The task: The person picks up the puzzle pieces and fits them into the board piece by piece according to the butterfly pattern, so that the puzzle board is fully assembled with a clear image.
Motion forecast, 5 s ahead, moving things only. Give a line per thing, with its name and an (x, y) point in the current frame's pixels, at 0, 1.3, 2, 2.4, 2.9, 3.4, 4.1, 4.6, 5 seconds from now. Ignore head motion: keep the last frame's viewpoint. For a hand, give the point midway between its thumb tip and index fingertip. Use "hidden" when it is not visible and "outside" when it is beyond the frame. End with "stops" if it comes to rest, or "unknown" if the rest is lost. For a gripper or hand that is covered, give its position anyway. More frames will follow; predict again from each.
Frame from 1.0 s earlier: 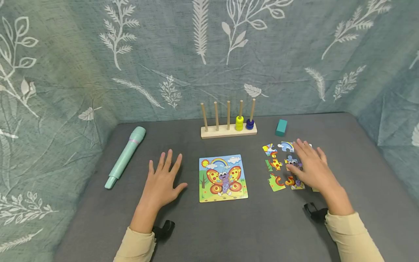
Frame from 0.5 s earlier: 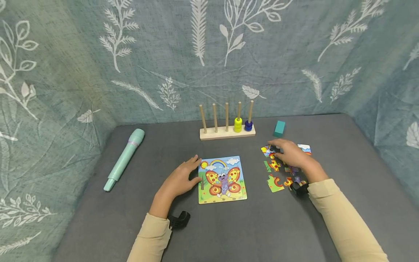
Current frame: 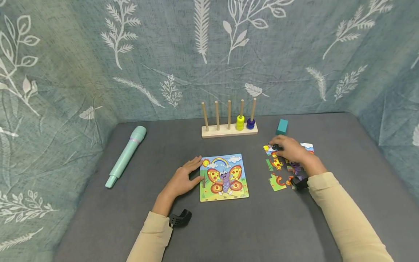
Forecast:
sun corner puzzle piece: (270, 149) (244, 157) (210, 164) stops
right hand: (261, 148) (236, 155) (206, 164) (201, 164) (200, 165) (201, 162) (230, 151) (262, 145) (275, 142)

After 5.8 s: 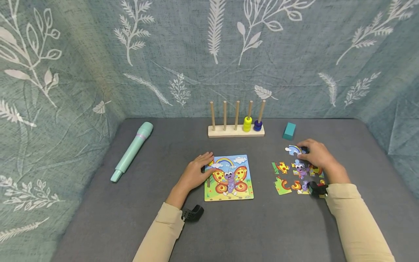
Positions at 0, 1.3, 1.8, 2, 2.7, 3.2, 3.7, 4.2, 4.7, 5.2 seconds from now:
rainbow puzzle piece: (295, 150) (261, 151) (237, 157) (231, 159) (223, 164) (223, 164) (222, 163) (225, 161) stops
right hand: (286, 150) (255, 152) (230, 156) (224, 159) (218, 163) (219, 163) (218, 163) (218, 163) (221, 160) (244, 152)

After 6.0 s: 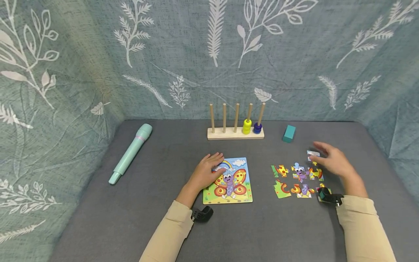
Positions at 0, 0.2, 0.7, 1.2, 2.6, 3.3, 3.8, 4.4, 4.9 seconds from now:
cloud corner puzzle piece: (313, 155) (313, 155) (314, 155) (315, 155) (245, 161) (239, 163) stops
right hand: (299, 149) (301, 153) (301, 157) (302, 156) (236, 161) (227, 165) stops

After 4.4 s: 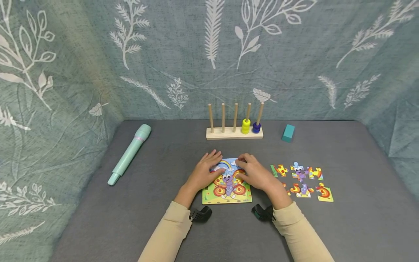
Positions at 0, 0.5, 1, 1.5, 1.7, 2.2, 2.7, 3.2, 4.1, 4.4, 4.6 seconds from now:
cactus and wing puzzle piece: (280, 170) (280, 170) (280, 170) (280, 170) (279, 170) (277, 170) (267, 170) (252, 173) (215, 179) stops
left hand: (215, 162) (202, 171) (201, 175) stops
right hand: (226, 167) (227, 166) (251, 162) (271, 167) (271, 167) (268, 168) (258, 168) (242, 172) (209, 178) (207, 178) (206, 179)

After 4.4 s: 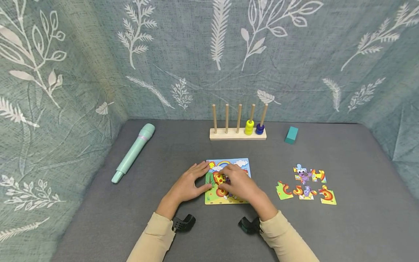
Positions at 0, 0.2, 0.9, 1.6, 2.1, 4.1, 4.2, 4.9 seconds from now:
butterfly face puzzle piece: (302, 174) (302, 174) (302, 174) (302, 174) (302, 174) (301, 173) (301, 173) (283, 169)
left hand: (203, 174) (203, 173) (204, 172) (215, 172) unknown
right hand: (210, 178) (209, 179) (209, 181) (210, 178) (225, 171) (292, 170) (291, 170) (275, 168)

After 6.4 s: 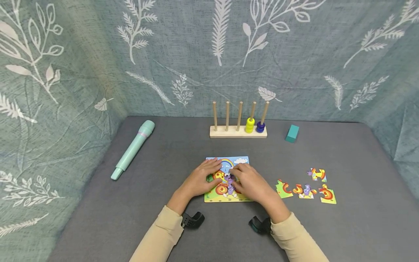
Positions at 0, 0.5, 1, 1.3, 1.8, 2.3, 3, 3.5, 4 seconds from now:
right hand: (221, 175) (221, 176) (220, 177) (220, 177) (243, 166) (281, 162) (310, 171) stops

